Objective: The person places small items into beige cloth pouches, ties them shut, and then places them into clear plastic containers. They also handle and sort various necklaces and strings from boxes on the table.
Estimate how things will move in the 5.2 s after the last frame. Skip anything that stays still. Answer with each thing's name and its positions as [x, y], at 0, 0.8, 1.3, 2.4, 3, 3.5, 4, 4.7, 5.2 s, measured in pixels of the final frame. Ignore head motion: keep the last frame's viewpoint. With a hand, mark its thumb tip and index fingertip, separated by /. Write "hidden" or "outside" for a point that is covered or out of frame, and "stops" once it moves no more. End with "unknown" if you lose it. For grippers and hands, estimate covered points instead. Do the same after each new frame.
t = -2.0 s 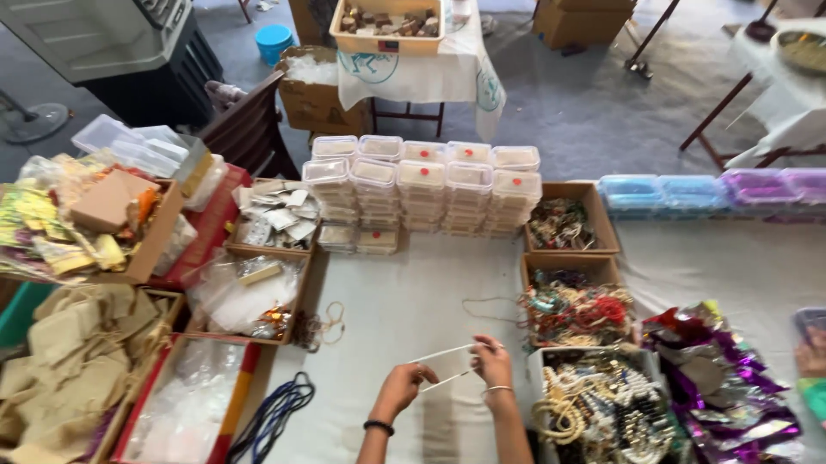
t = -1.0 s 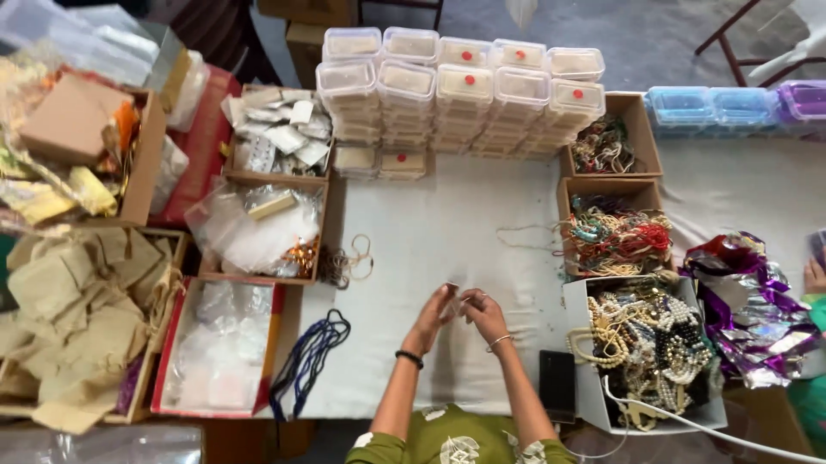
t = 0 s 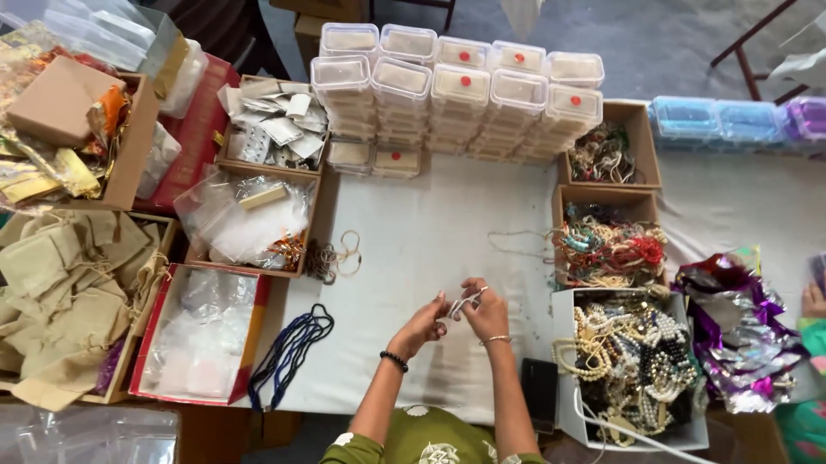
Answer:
white bead necklace: [458, 307] [450, 298] [436, 300] [439, 311] [460, 317] hidden hidden hidden hidden
small clear plastic bag: hidden hidden hidden hidden hidden [222, 323] [277, 306] [407, 312] [411, 320]
left hand: [440, 293]/[458, 309] [439, 287]/[453, 299] [437, 306]/[436, 301] [439, 316]/[433, 306] [293, 312]/[297, 298] [245, 320]/[231, 325] [281, 312]/[276, 303] [405, 316]/[404, 312] [407, 326]/[405, 327]
right hand: [465, 302]/[465, 286] [460, 303]/[460, 299] [445, 300]/[444, 291] [444, 315]/[444, 295] [463, 312]/[462, 303] [458, 305]/[460, 296] [431, 311]/[427, 301] [409, 325]/[412, 314] [419, 324]/[421, 322]

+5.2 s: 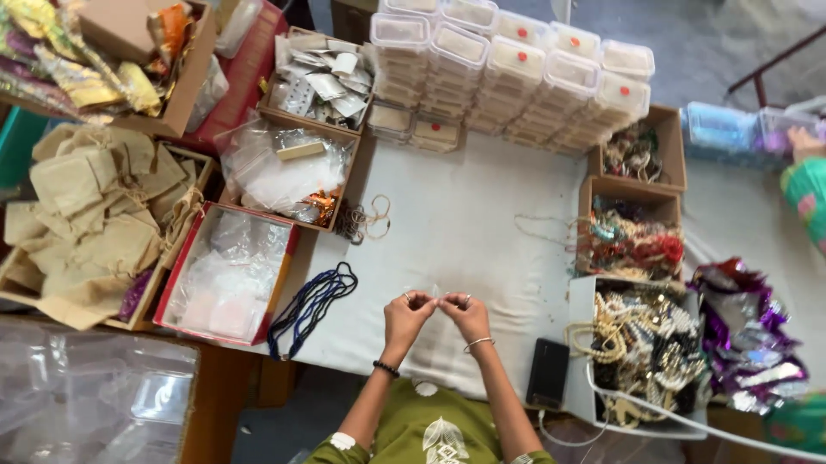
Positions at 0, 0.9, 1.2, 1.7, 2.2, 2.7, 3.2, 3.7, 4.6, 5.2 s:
white bead necklace: hidden [455, 300] [445, 306] [484, 278] [479, 270] [482, 282] [494, 285] [485, 281] [490, 298] [498, 298]
small clear plastic bag: [436, 295] [444, 295] [433, 302] [434, 280] [473, 275] [482, 284] [494, 284] [486, 280] [490, 297] [498, 297]
left hand: [435, 299]/[433, 300] [435, 318]/[449, 277] [431, 311]/[442, 285] [449, 295]/[440, 258] [482, 293]/[469, 255] [493, 295]/[485, 261] [503, 296]/[495, 268] [476, 272]/[483, 269] [440, 300]/[447, 294] [250, 280]/[238, 264]
right hand: [441, 300]/[442, 299] [438, 303]/[450, 310] [431, 314]/[433, 310] [475, 286]/[471, 268] [480, 275]/[484, 246] [491, 285]/[493, 254] [508, 283]/[507, 274] [503, 276]/[500, 267] [496, 302]/[491, 298] [506, 303]/[501, 303]

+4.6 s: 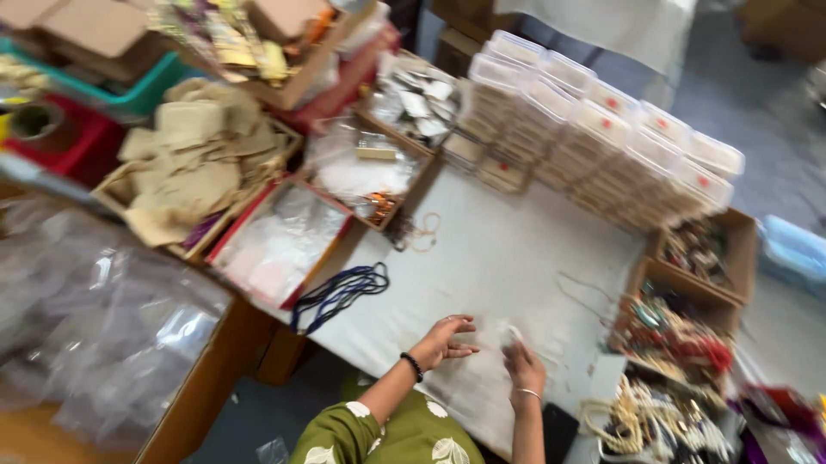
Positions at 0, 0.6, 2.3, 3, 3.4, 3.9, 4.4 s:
white bead necklace: [512, 339] [521, 345] [507, 336] [505, 330] [508, 329] [501, 322] [496, 317]
small clear plastic bag: [512, 338] [521, 344] [507, 334] [505, 330] [508, 328] [501, 322] [496, 317]
beige cloth drawstring pouch: hidden hidden [257, 112] [469, 276] [481, 280] [487, 283] [489, 289]
left hand: [462, 321]/[471, 318] [304, 243]/[299, 226] [239, 116]/[236, 113] [466, 308]/[471, 299] [483, 293]/[482, 292] [497, 301]/[498, 297] [499, 301]/[499, 298]
right hand: [517, 345]/[514, 341] [527, 352]/[522, 350] [514, 346]/[508, 345] [513, 340]/[508, 342] [515, 339]/[510, 341] [505, 327]/[510, 330] [501, 321]/[500, 321]

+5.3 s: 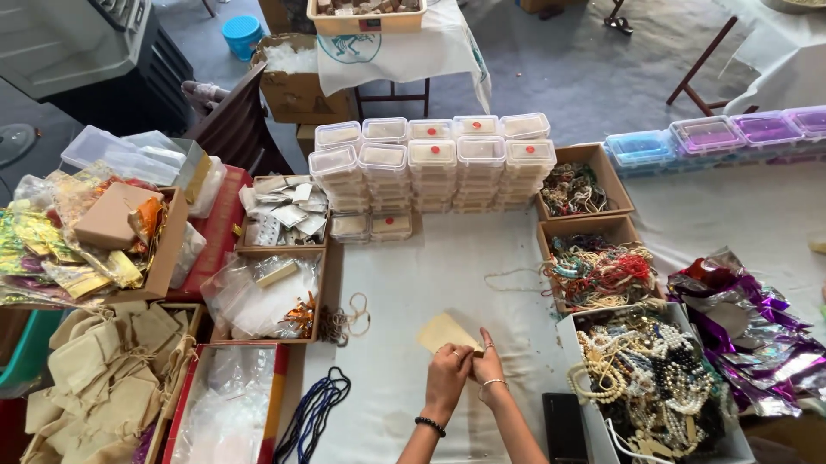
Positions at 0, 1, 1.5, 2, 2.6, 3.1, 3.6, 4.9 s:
beige cloth drawstring pouch: [447, 335] [428, 335] [422, 325] [450, 312] [450, 312] [454, 323] [450, 329] [445, 328]
left hand: [470, 356]/[470, 350] [427, 348]/[429, 350] [417, 339]/[413, 335] [447, 377]/[453, 356] [424, 340]/[421, 338] [451, 349]/[451, 353] [445, 361]/[446, 358] [440, 358]/[446, 348]
right hand: [467, 356]/[483, 329] [495, 341]/[478, 297] unknown

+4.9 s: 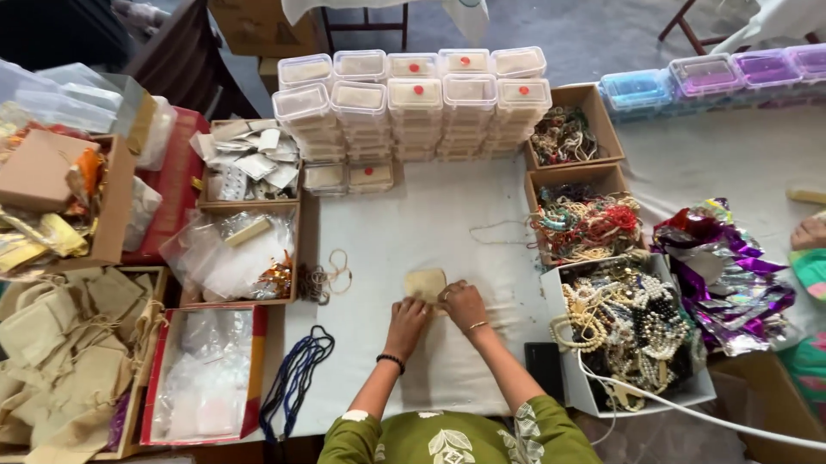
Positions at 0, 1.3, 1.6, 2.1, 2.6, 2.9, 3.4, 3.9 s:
beige cloth drawstring pouch: [426, 287] [432, 309] [432, 309] [429, 302] [427, 295] [426, 295] [434, 291] [449, 306]
left hand: [421, 316]/[427, 306] [428, 321]/[426, 319] [428, 334]/[428, 328] [423, 315]/[421, 310] [413, 300]/[410, 301] [411, 301]/[407, 296] [424, 304]/[416, 292] [432, 306]/[426, 296]
right hand: [439, 306]/[441, 302] [448, 318]/[443, 311] [453, 329]/[450, 322] [446, 304]/[444, 303] [442, 288]/[445, 287] [444, 279]/[449, 278] [448, 288]/[443, 275] [446, 306]/[453, 297]

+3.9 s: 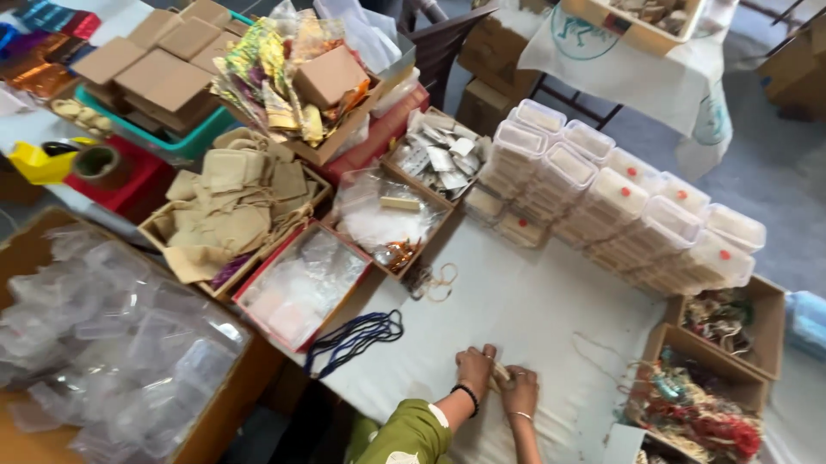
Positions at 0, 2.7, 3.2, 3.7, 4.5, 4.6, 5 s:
beige cloth drawstring pouch: [499, 375] [486, 382] [479, 373] [487, 375] [546, 369] [538, 367] [549, 375]
clear plastic hinged container: hidden hidden hidden [221, 219] [524, 336] [524, 333] [532, 336]
right hand: [493, 372]/[504, 369] [492, 386]/[507, 382] [486, 375]/[497, 372] [493, 379]/[502, 377] [549, 381]/[547, 377] [545, 380]/[542, 381] [548, 389]/[550, 383]

